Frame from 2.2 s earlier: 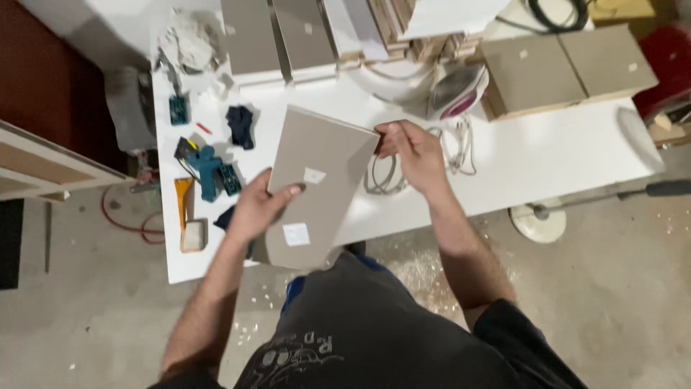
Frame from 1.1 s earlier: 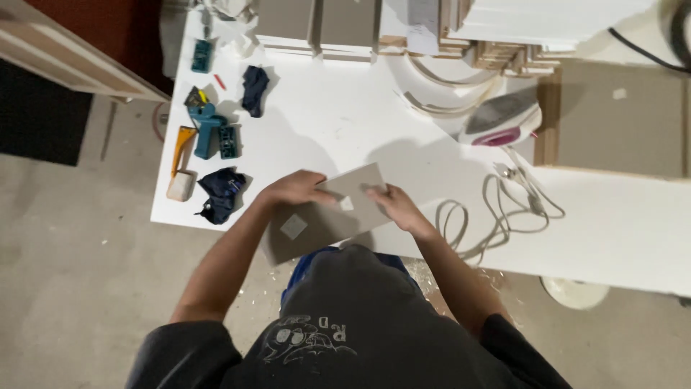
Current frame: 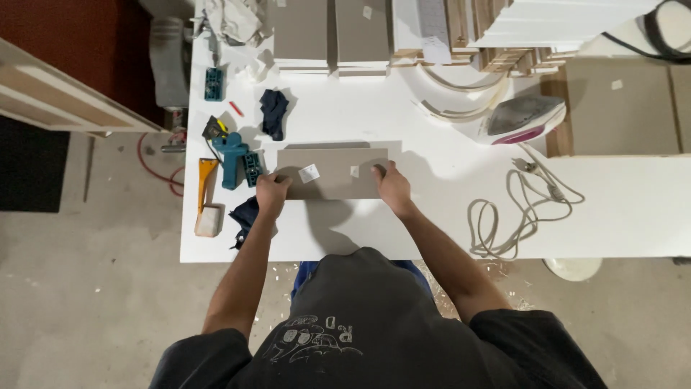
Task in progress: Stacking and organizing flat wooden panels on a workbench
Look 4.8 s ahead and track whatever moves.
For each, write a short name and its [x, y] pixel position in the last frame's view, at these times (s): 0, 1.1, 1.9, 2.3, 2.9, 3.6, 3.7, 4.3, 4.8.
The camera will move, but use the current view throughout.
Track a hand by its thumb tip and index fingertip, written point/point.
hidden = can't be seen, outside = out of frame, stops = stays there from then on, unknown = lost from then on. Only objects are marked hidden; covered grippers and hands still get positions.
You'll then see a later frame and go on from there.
narrow grey panel with two stickers: [331, 174] [450, 215] [581, 225] [511, 217] [376, 194] [370, 196] stops
left hand: [290, 179]/[279, 174] [420, 212]/[418, 198] [600, 209]/[574, 213] [504, 208]/[491, 221] [357, 185]/[337, 188] [423, 192]/[416, 189] [464, 201]/[463, 193] [586, 163]/[578, 138] [581, 145]/[573, 129]
right hand: [372, 169]/[388, 168] [547, 222]/[540, 219] outside/[676, 231] [624, 220]/[598, 216] [437, 205]/[441, 201] [530, 218]/[527, 216] [569, 229]/[562, 226] [681, 161]/[690, 147] [670, 145]/[673, 140]

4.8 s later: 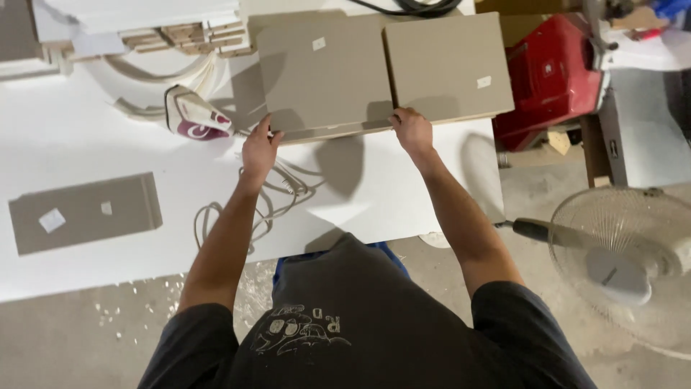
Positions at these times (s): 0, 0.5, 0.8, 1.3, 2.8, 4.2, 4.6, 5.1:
left hand: [280, 133]/[268, 116] [278, 141]/[263, 119] [280, 137]/[261, 120] [283, 143]/[269, 131] [402, 133]/[394, 132] [301, 151]/[288, 144] [288, 146]/[270, 131] [287, 142]/[267, 124]
right hand: [391, 120]/[396, 114] [390, 127]/[392, 113] [388, 121]/[393, 114] [354, 147]/[353, 128] [503, 115]/[510, 108] [415, 161]/[413, 156] [378, 144]/[394, 124] [384, 133]/[393, 119]

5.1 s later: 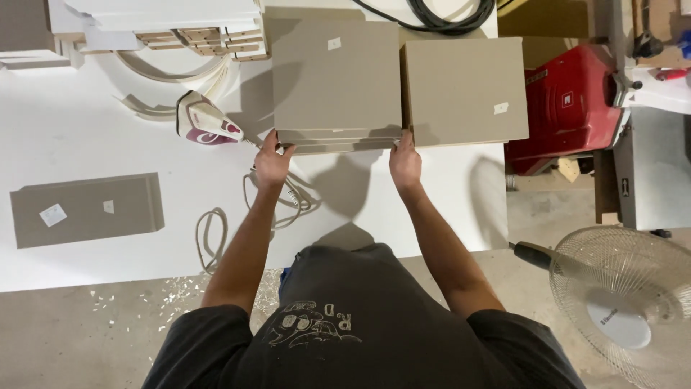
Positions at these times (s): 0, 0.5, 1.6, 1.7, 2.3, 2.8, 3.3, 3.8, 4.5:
wide grey panels with small label: [337, 77] [340, 79] [340, 80] [339, 79] [339, 79] [336, 79] [334, 79] [335, 75] [380, 219]
left hand: [295, 148]/[276, 128] [297, 148]/[282, 139] [291, 147]/[280, 143] [291, 146]/[282, 144] [291, 146]/[281, 146] [286, 133]/[273, 123] [284, 123]/[277, 120] [279, 114]/[272, 110] [342, 267]/[326, 233]
right hand: [393, 146]/[404, 133] [395, 140]/[406, 139] [399, 141]/[407, 140] [399, 140]/[407, 138] [400, 142]/[406, 135] [394, 129]/[404, 122] [390, 124]/[394, 124] [395, 109]/[394, 113] [431, 261]/[435, 243]

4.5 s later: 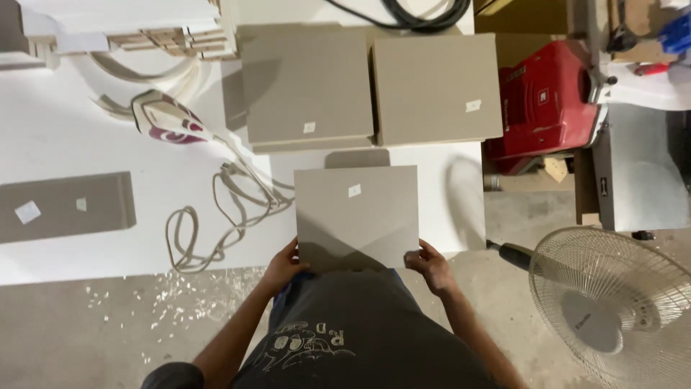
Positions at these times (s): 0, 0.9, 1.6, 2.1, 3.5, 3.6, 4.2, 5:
wide grey panels with small label: [357, 218] [349, 210] [348, 212] [348, 212] [348, 212] [348, 212] [348, 210] [303, 158]
wide grey panels with small label: [308, 86] [308, 86] [277, 86] [269, 77] [445, 92] [438, 93] stops
left hand: [311, 266]/[298, 232] [305, 250]/[294, 244] [257, 121]/[258, 132] [247, 88]/[248, 121] [387, 116]/[369, 137] [380, 122]/[359, 141] [306, 227]/[289, 233] [240, 171]/[240, 182]
right hand: [407, 262]/[413, 243] [386, 245]/[407, 247] [346, 130]/[372, 131] [357, 109]/[367, 115] [494, 132]/[499, 134] [499, 134]/[504, 138] [396, 248]/[409, 234] [350, 191]/[357, 178]

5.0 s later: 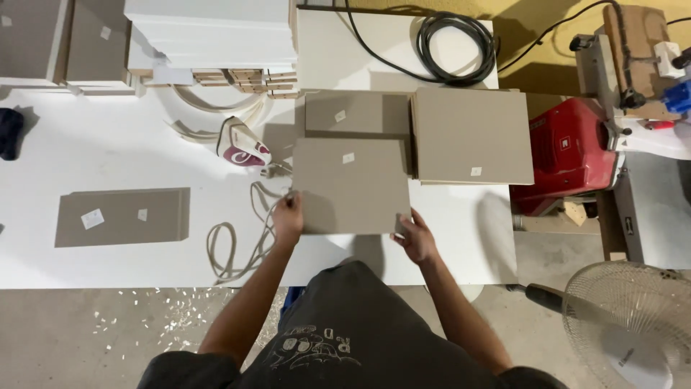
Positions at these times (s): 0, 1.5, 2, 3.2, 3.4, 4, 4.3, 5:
wide grey panels with small label: [352, 186] [366, 135] [361, 131] [362, 129] [362, 129] [362, 129] [362, 129] hidden
wide grey panels with small label: [473, 136] [473, 136] [473, 136] [473, 136] [473, 136] [478, 131] [463, 131] [368, 126]
left hand: [298, 193]/[294, 204] [316, 175]/[308, 169] [310, 172]/[308, 167] [349, 175]/[340, 158] [406, 170]/[399, 174] [442, 151]/[427, 156] [413, 165]/[400, 158] [322, 152]/[317, 149]
right hand: [400, 216]/[404, 206] [419, 179]/[419, 179] [404, 172]/[413, 174] [470, 206]/[468, 203] [526, 189]/[526, 191] [534, 162]/[531, 166] [514, 167]/[515, 168] [422, 153]/[425, 156]

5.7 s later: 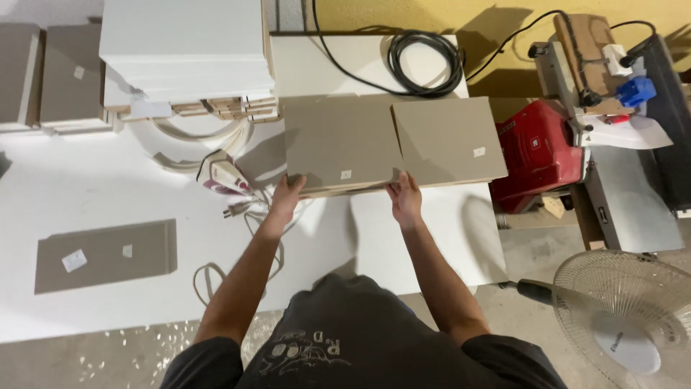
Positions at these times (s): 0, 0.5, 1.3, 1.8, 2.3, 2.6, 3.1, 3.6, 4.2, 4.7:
left hand: [308, 174]/[292, 172] [306, 174]/[291, 170] [312, 188]/[293, 167] [305, 187]/[287, 170] [300, 191]/[287, 169] [299, 191]/[292, 174] [300, 192]/[295, 180] [360, 212]/[359, 205] [409, 197]/[399, 189] [411, 184]/[397, 190]
right hand: [403, 171]/[404, 169] [398, 169]/[398, 169] [382, 174]/[390, 174] [377, 196]/[396, 184] [385, 186]/[398, 178] [387, 184]/[393, 188] [390, 186]/[393, 186] [452, 200]/[452, 197] [505, 169]/[501, 172] [499, 167]/[496, 176]

